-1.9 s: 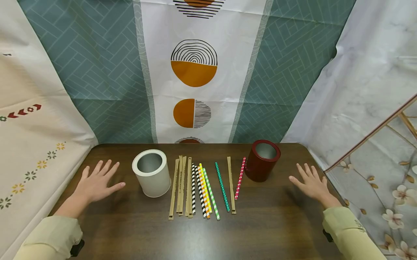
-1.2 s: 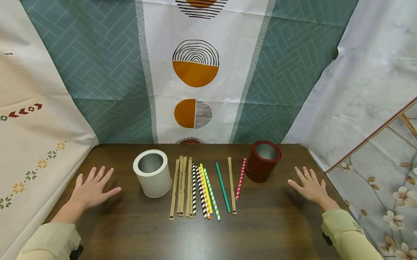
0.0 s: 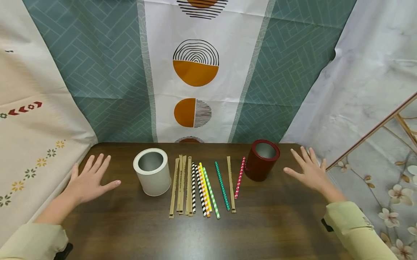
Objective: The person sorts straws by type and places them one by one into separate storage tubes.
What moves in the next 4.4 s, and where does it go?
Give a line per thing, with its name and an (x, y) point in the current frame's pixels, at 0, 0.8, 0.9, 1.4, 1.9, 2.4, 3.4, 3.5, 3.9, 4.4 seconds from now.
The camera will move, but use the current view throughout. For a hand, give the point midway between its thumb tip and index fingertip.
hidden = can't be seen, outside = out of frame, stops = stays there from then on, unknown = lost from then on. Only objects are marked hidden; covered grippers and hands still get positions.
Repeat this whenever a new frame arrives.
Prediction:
red polka-dot straw: (240, 178) (240, 178) (240, 178) (240, 178) (240, 178) (234, 176) (233, 177) (233, 177) (234, 178) (232, 174)
left hand: (111, 168) (143, 160) stops
right hand: (288, 158) (258, 157) (255, 161) (242, 172) (238, 173) (233, 171) (231, 170) (231, 170) (230, 171) (227, 166)

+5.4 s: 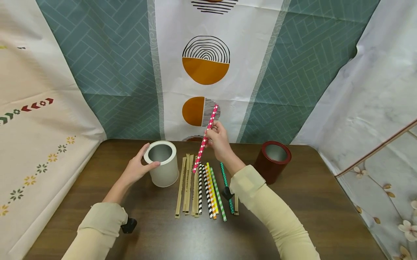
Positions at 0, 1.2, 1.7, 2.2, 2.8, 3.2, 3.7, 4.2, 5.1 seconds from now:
red polka-dot straw: (205, 139) (176, 143) (169, 153) stops
right hand: (205, 130) (175, 141) (171, 150) (184, 148) (208, 154) (215, 161) (220, 168) (216, 173) (216, 175)

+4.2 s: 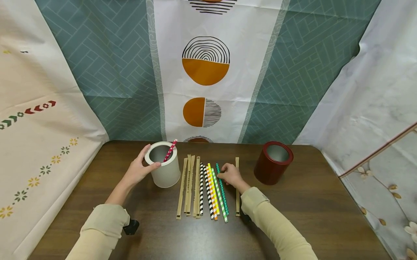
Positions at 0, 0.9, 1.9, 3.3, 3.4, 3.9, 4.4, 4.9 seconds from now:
teal patterned straw: (222, 189) (225, 189) (223, 181) (203, 146) (202, 143) (196, 135) (184, 134) (176, 143)
right hand: (217, 174) (218, 175) (219, 165) (207, 133) (206, 131) (202, 124) (188, 124) (176, 135)

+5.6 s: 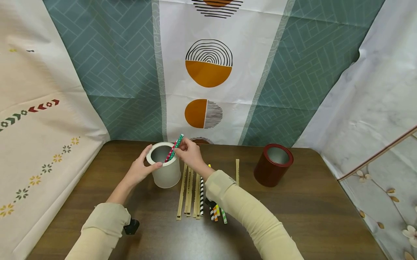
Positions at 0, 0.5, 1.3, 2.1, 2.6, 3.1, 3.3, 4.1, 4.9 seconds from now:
green and white striped straw: (224, 215) (224, 215) (224, 215) (221, 195) (221, 196) (224, 196) (224, 197) (222, 191) (210, 162)
right hand: (173, 148) (183, 152) (209, 163) (213, 173) (212, 178) (214, 180) (213, 179) (218, 171) (216, 145)

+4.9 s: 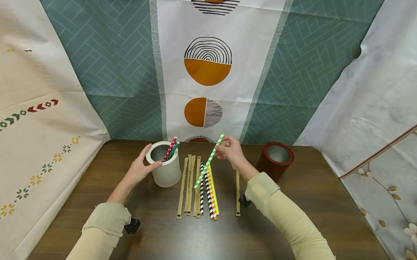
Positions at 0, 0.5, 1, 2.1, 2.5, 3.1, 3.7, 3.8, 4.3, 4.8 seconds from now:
green and white striped straw: (209, 161) (201, 145) (192, 135) (178, 146) (175, 150) stops
right hand: (215, 144) (211, 129) (204, 124) (180, 141) (178, 146) (194, 150) (205, 164) (206, 167) (208, 174) (208, 175)

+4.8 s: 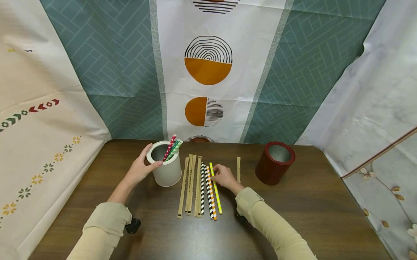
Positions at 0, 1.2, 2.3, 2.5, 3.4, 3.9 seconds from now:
yellow straw: (216, 188) (217, 186) (208, 151) (206, 144) (189, 134) (184, 142)
right hand: (209, 175) (212, 172) (209, 137) (208, 130) (194, 125) (186, 136)

